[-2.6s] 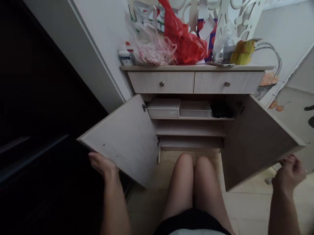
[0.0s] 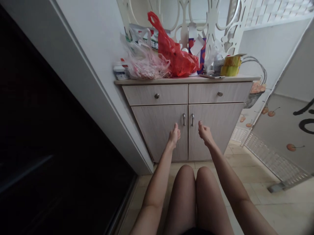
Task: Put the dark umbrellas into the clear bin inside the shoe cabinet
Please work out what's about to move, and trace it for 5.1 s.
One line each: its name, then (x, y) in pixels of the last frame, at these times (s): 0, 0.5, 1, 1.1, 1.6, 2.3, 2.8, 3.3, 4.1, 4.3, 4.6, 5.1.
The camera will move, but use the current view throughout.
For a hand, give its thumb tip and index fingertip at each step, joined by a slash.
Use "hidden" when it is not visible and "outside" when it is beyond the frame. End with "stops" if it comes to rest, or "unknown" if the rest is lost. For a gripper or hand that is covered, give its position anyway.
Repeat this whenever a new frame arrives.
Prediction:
left cabinet door: (162, 132) (162, 132) (162, 132) (162, 132) (163, 135) (148, 152) (125, 155) (112, 152) stops
right cabinet door: (214, 131) (214, 131) (214, 131) (214, 130) (216, 133) (233, 146) (259, 151) (267, 149) stops
clear plastic bin: (192, 120) (192, 120) (192, 120) (192, 120) (192, 120) (192, 120) (192, 120) (192, 120) (192, 118) (193, 119) (197, 141) (198, 161)
right hand: (199, 121)/(202, 131) (202, 117)/(199, 128) (196, 117)/(197, 124) (193, 117)/(195, 122) (198, 128)/(198, 131) (240, 154)/(238, 153) (289, 163)/(284, 162) unknown

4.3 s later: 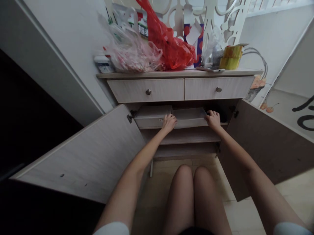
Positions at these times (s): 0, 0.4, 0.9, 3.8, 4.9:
clear plastic bin: (189, 117) (194, 142) (195, 163) (194, 162) (194, 161)
black patterned folded umbrella: (211, 117) (211, 117) (211, 117) (190, 154) (192, 152)
left hand: (176, 122)/(177, 123) (175, 149)/(176, 149) (175, 173)/(177, 174) (171, 164)/(173, 159) (171, 166)/(173, 160)
right hand: (205, 118)/(205, 119) (215, 145)/(214, 146) (218, 170)/(215, 171) (208, 153)/(202, 150) (214, 121)/(214, 117)

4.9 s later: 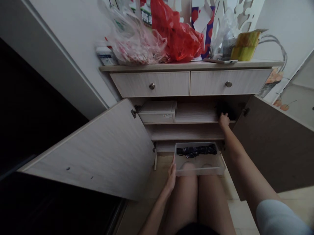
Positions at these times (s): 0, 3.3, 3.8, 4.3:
dark patterned folded umbrella: (223, 111) hidden hidden (197, 159)
navy folded umbrella: (231, 113) (203, 156) (199, 164) (199, 165)
right hand: (221, 118)/(221, 115) (226, 154)/(223, 151) (221, 165)/(215, 162) (216, 152)/(211, 158)

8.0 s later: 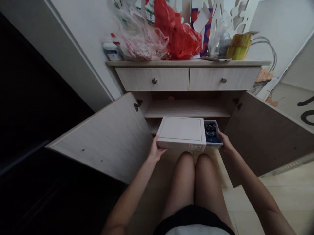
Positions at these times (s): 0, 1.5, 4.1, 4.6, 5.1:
left cabinet door: (108, 138) (108, 138) (108, 138) (108, 138) (126, 140)
right cabinet door: (265, 138) (265, 138) (265, 138) (265, 138) (254, 140)
white box housing: (181, 133) (191, 110) (190, 101) stops
left hand: (157, 136)/(160, 136) (175, 112)/(175, 115) (160, 119)/(161, 118) unknown

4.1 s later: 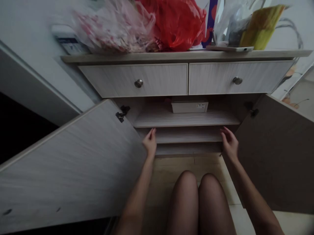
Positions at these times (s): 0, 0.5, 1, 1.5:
left cabinet door: (78, 166) (78, 166) (107, 163) (151, 141)
right cabinet door: (280, 153) (280, 153) (281, 161) (238, 144)

